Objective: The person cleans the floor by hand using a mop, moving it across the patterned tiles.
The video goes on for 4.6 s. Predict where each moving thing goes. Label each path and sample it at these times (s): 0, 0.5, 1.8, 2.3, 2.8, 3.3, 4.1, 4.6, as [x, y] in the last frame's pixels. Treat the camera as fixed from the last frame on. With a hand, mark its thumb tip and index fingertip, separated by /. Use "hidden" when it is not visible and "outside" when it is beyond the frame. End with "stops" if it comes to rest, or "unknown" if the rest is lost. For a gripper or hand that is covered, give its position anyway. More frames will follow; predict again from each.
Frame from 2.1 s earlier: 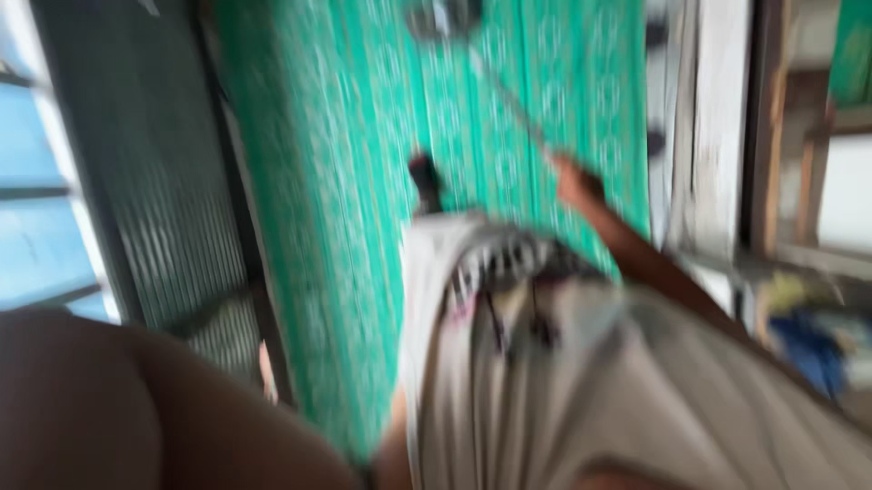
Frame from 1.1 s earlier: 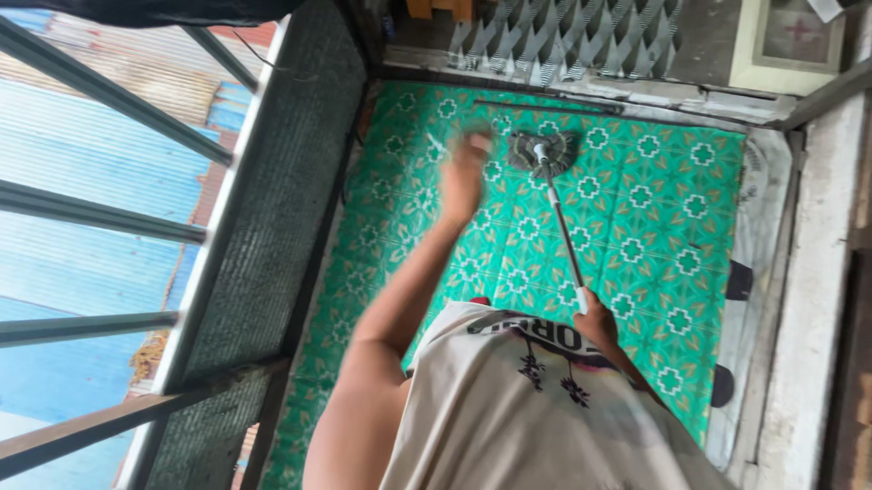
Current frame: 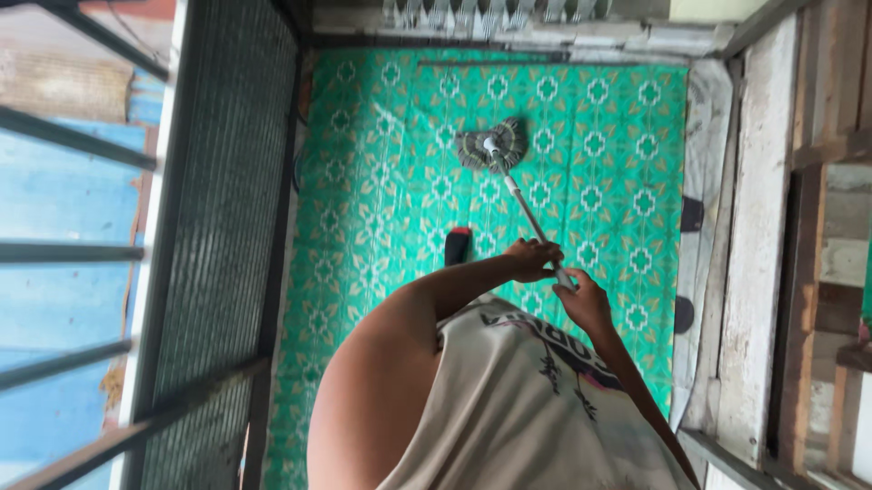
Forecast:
string mop with metal handle: [514, 189] [509, 140] [506, 201] [511, 187] [510, 151] [503, 165] [494, 149] [504, 114]
left hand: [556, 278]/[561, 258] [534, 209]/[539, 186] [550, 299]/[555, 279] [563, 271]/[568, 254] [556, 194]/[565, 179] [539, 254]/[541, 240] [518, 238]/[529, 212] [503, 184]/[502, 156]
right hand: [556, 287]/[568, 269] [528, 228]/[537, 205] [560, 302]/[553, 295] [583, 266]/[569, 265] [570, 161]/[560, 178] [549, 248]/[542, 264] [517, 237]/[512, 241] [531, 192]/[529, 197]

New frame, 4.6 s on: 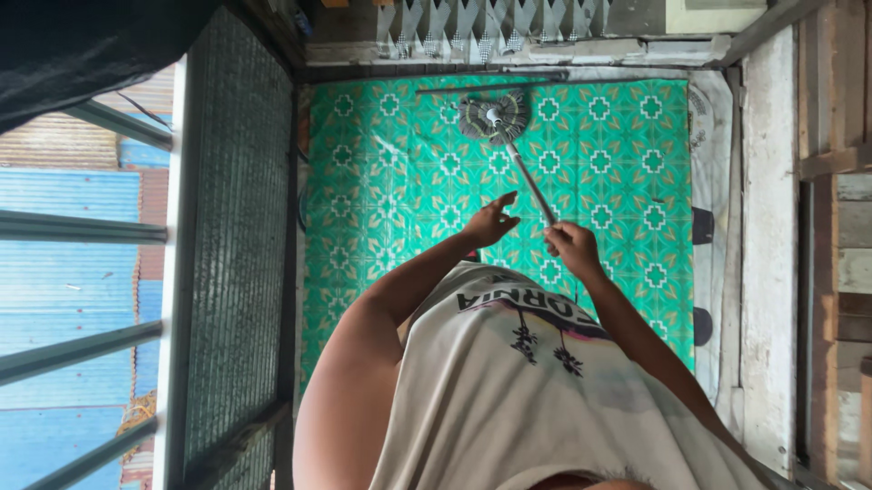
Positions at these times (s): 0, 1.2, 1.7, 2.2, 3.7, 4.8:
string mop with metal handle: [514, 152] [526, 241] [528, 271] [514, 304] [510, 250] [535, 127]
left hand: [518, 221]/[513, 192] [510, 308]/[513, 294] [482, 356]/[486, 345] [442, 395]/[447, 386] [450, 327]/[455, 320] [505, 193]/[511, 193]
right hand: [548, 230]/[546, 233] [573, 352]/[578, 322] [567, 363]/[576, 336] [537, 410]/[550, 383] [549, 341]/[554, 320] [575, 227]/[583, 204]

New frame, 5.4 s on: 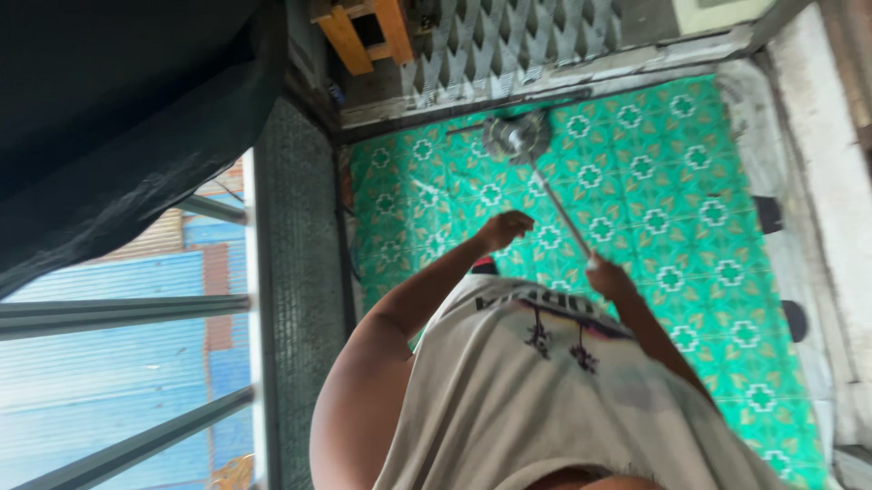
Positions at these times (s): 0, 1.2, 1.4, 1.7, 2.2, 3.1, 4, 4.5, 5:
string mop with metal handle: [540, 177] [519, 179] [517, 176] [523, 173] [513, 201] [525, 272] [606, 408] [647, 480] [617, 432]
left hand: [528, 224]/[534, 220] [541, 248]/[544, 245] [542, 234]/[548, 229] [543, 226]/[549, 219] [529, 263]/[536, 258] [519, 356]/[525, 347] outside/[646, 479] outside outside
right hand: [583, 270]/[590, 246] [571, 261]/[578, 234] [579, 251]/[583, 224] [593, 247]/[592, 223] [588, 296]/[575, 259] [601, 373]/[586, 333] outside outside outside

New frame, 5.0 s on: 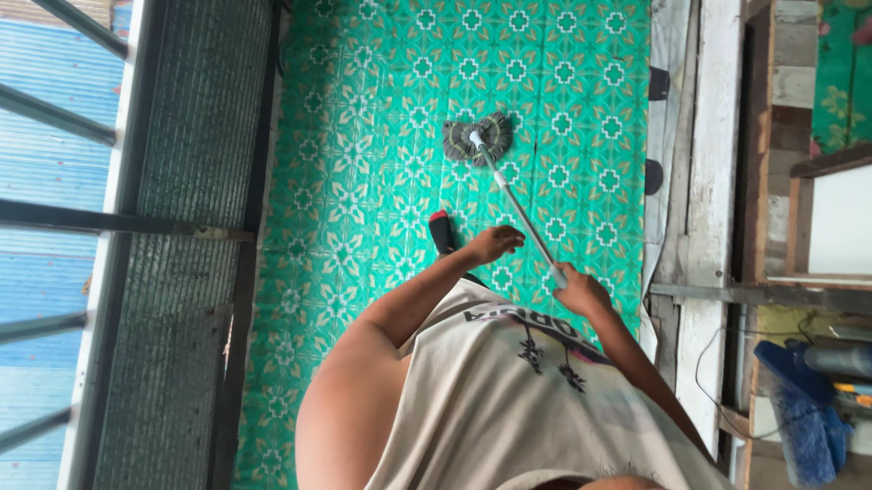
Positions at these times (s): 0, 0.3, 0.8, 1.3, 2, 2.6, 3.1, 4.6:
string mop with metal handle: [500, 178] [485, 128] [466, 50] outside outside outside outside outside
left hand: [520, 241]/[524, 240] [491, 181]/[498, 180] [441, 126]/[447, 127] [433, 80]/[439, 83] outside outside outside outside
right hand: [555, 293]/[559, 263] [530, 232]/[534, 204] [504, 155]/[508, 130] [505, 100]/[509, 78] outside outside outside outside

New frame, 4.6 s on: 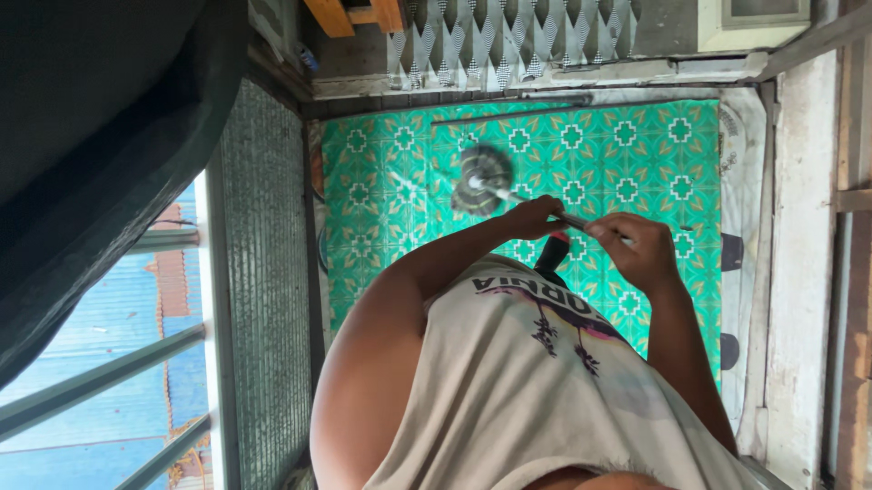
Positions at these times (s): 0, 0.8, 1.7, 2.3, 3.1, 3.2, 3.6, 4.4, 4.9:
string mop with metal handle: [507, 195] [491, 195] [465, 206] [542, 186] [485, 194] [507, 185] [534, 187] [491, 204] [519, 200]
left hand: [563, 228]/[560, 218] [542, 224]/[538, 216] [525, 226]/[519, 217] [564, 221]/[565, 205] [545, 223]/[541, 212] [556, 219]/[552, 210] [560, 223]/[561, 209] [549, 227]/[544, 219] [565, 229]/[563, 219]
right hand: [595, 228]/[594, 227] [556, 235]/[557, 232] [553, 220]/[548, 219] [564, 232]/[568, 230] [574, 220]/[569, 218] [575, 222]/[573, 219] [564, 231]/[568, 231] [577, 221]/[572, 221] [585, 228]/[585, 230]

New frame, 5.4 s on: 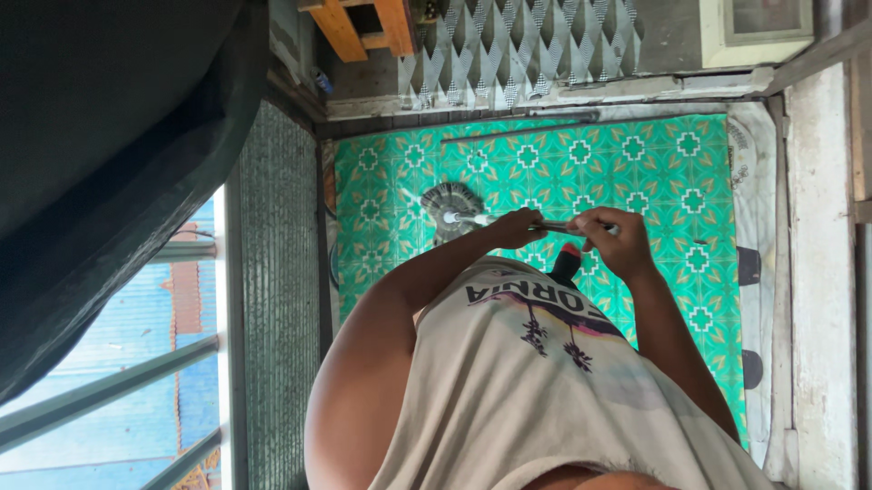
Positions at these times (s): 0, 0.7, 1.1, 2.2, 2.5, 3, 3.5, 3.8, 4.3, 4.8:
string mop with metal handle: [481, 219] [503, 209] [475, 210] [468, 213] [488, 203] [527, 186] [501, 205] [508, 206] [571, 191] [540, 195]
left hand: [546, 236]/[540, 227] [553, 231]/[550, 219] [536, 227]/[532, 217] [527, 227]/[523, 219] [548, 224]/[545, 213] [566, 219]/[565, 206] [550, 225]/[547, 209] [558, 222]/[554, 211] [632, 221]/[629, 210] [596, 212]/[589, 195]
right hand: [581, 221]/[574, 224] [575, 228]/[573, 229] [567, 219]/[562, 220] [562, 219]/[557, 221] [583, 213]/[577, 214] [572, 222]/[573, 221] [572, 220]/[568, 222] [586, 219]/[582, 221] [693, 217]/[682, 218] [641, 209]/[642, 213]

